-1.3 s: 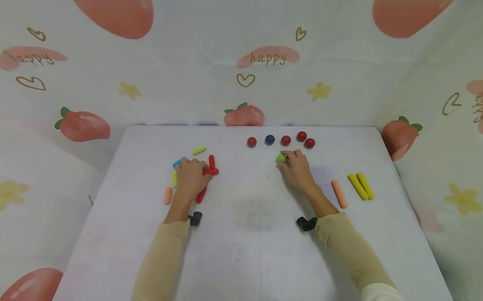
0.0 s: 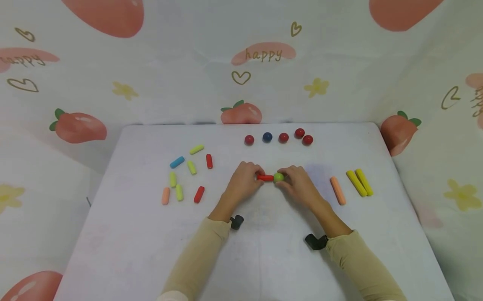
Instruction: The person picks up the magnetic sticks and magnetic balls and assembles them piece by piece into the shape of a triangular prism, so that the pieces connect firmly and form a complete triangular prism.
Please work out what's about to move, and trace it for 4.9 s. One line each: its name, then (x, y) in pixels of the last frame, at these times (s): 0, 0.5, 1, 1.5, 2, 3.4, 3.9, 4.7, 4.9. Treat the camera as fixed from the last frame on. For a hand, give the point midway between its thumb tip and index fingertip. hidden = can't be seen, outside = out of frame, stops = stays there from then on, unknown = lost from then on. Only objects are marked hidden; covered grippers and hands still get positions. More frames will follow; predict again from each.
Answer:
red magnetic ball: (249, 140) (249, 140) (249, 140) (247, 162) (250, 173) stops
short red magnetic stick: (209, 161) (209, 161) (209, 161) (209, 161) (209, 161) (218, 153) (247, 154) (254, 161) (252, 163)
left hand: (261, 180) (246, 143) (247, 141) (245, 163) (248, 175) (214, 149) (247, 154) (251, 164) (248, 172)

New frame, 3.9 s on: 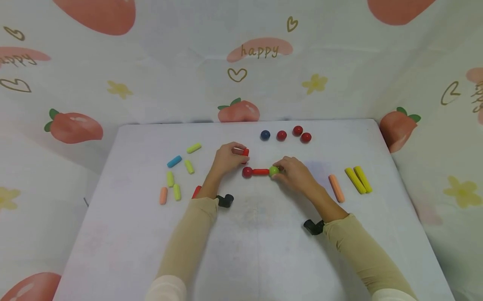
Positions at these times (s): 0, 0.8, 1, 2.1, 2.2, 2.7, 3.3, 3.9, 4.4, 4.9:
green magnetic ball: (274, 171) (273, 171) (271, 171) (270, 173) (270, 173) (270, 173) (262, 183) (243, 168) stops
short red magnetic stick: (260, 171) (260, 171) (258, 171) (257, 173) (257, 173) (257, 173) (253, 173) (249, 159) stops
red magnetic ball: (247, 172) (247, 172) (245, 171) (243, 171) (243, 171) (243, 171) (244, 164) (255, 149) stops
short red magnetic stick: (244, 152) (251, 160) (249, 161) (247, 161) (247, 161) (249, 162) (257, 161) (263, 158) stops
dark blue magnetic ball: (265, 135) (265, 135) (265, 135) (264, 138) (264, 140) (257, 151) (270, 158) (271, 167) stops
left hand: (245, 153) (248, 163) (246, 171) (244, 173) (245, 173) (245, 174) (244, 163) (242, 171) (218, 176) (195, 192)
right hand: (272, 173) (271, 173) (269, 173) (261, 139) (262, 142) (256, 152) (265, 159) (268, 168) stops

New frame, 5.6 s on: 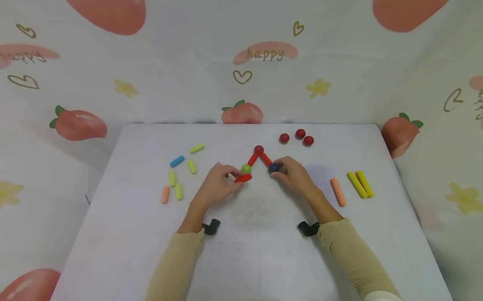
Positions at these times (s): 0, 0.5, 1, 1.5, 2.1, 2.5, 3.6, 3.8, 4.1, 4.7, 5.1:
short red magnetic stick: (243, 178) (259, 168) stops
short lime magnetic stick: (192, 166) (192, 166) (192, 166) (192, 166) (192, 166) (200, 164) (227, 156) (237, 160) (245, 164) stops
left hand: (240, 181) (257, 169) (257, 168) (244, 170) (239, 168) (202, 159) (226, 157) (236, 160) (244, 166) (246, 171) (245, 172)
right hand: (271, 170) (271, 170) (271, 170) (270, 171) (270, 171) (269, 171) (269, 172) (269, 172) (269, 172) (269, 172) (279, 138)

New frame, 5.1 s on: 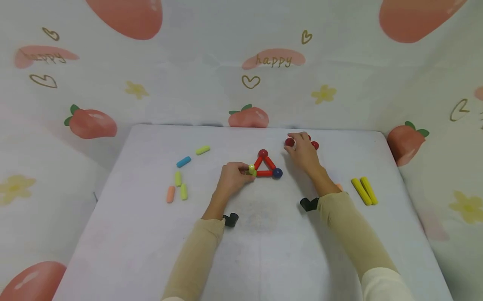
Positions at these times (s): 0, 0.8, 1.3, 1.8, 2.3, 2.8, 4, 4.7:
green magnetic ball: (253, 173) (252, 173) (252, 173) (252, 173) (253, 160) (260, 155) stops
short red magnetic stick: (258, 163) (258, 163) (259, 164) (261, 164) (264, 162) (269, 164) stops
red magnetic ball: (263, 154) (263, 154) (265, 155) (268, 157) (276, 163) (279, 170) stops
short red magnetic stick: (270, 163) (270, 163) (271, 165) (272, 168) (270, 173) (266, 175) stops
dark blue magnetic ball: (277, 173) (277, 173) (277, 176) (276, 180) (262, 183) (253, 176) stops
short red magnetic stick: (264, 174) (264, 174) (264, 175) (263, 177) (257, 171) (256, 165) stops
short lime magnetic stick: (251, 169) (251, 169) (252, 171) (251, 170) (253, 155) (260, 150) stops
red magnetic ball: (289, 142) (270, 146) (252, 163) (252, 163) (253, 148) (260, 142) stops
short lime magnetic stick: (203, 150) (203, 150) (203, 150) (203, 150) (203, 150) (203, 150) (221, 146) (253, 171)
left hand: (250, 174) (251, 173) (250, 174) (249, 172) (251, 177) (246, 171) (221, 147) (253, 172)
right hand: (285, 142) (268, 146) (250, 163) (267, 158) (274, 165) (274, 172) stops

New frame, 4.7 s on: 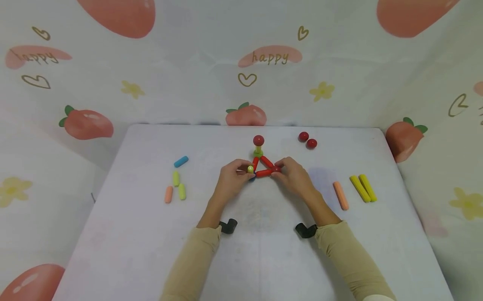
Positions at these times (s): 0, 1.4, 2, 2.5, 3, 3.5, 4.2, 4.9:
green magnetic ball: (258, 153) (258, 153) (258, 153) (258, 153) (258, 153) (253, 156) (250, 163) (252, 167)
short red magnetic stick: (267, 162) (267, 162) (267, 162) (267, 162) (267, 162) (265, 159) (261, 159) (257, 155)
red magnetic ball: (276, 170) (276, 171) (276, 171) (277, 168) (278, 164) (278, 161) (272, 156) (260, 147)
short red magnetic stick: (263, 173) (263, 173) (263, 173) (263, 173) (263, 173) (266, 169) (269, 163) (268, 155)
dark blue magnetic ball: (251, 176) (252, 176) (252, 176) (251, 176) (251, 176) (259, 180) (267, 179) (276, 166)
short lime magnetic stick: (259, 149) (259, 149) (259, 149) (259, 149) (259, 149) (253, 152) (248, 159) (251, 162)
red magnetic ball: (259, 140) (259, 140) (259, 140) (259, 140) (259, 140) (253, 143) (247, 151) (249, 153)
short lime magnetic stick: (251, 170) (252, 171) (252, 171) (251, 172) (252, 173) (262, 175) (270, 174) (277, 159)
red magnetic ball: (312, 144) (312, 143) (287, 136) (255, 164) (255, 166) (266, 169) (274, 167) (278, 150)
right hand: (272, 171) (309, 139) (282, 135) (251, 165) (265, 161) (275, 161) (268, 181) (278, 164)

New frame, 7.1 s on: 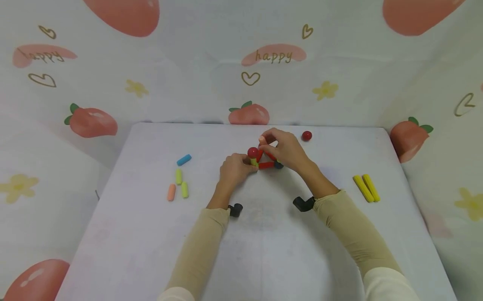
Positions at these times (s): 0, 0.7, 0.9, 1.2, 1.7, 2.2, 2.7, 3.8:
long peach magnetic stick: (263, 141) (264, 156) (264, 156) (265, 156) stops
short blue magnetic stick: (184, 160) (184, 160) (184, 160) (184, 160) (184, 160) (184, 160) (185, 158) (264, 144)
left hand: (253, 166) (253, 166) (253, 166) (253, 166) (253, 166) (244, 160) (180, 158) (260, 146)
right hand: (259, 143) (262, 156) (262, 156) (262, 153) (274, 161) stops

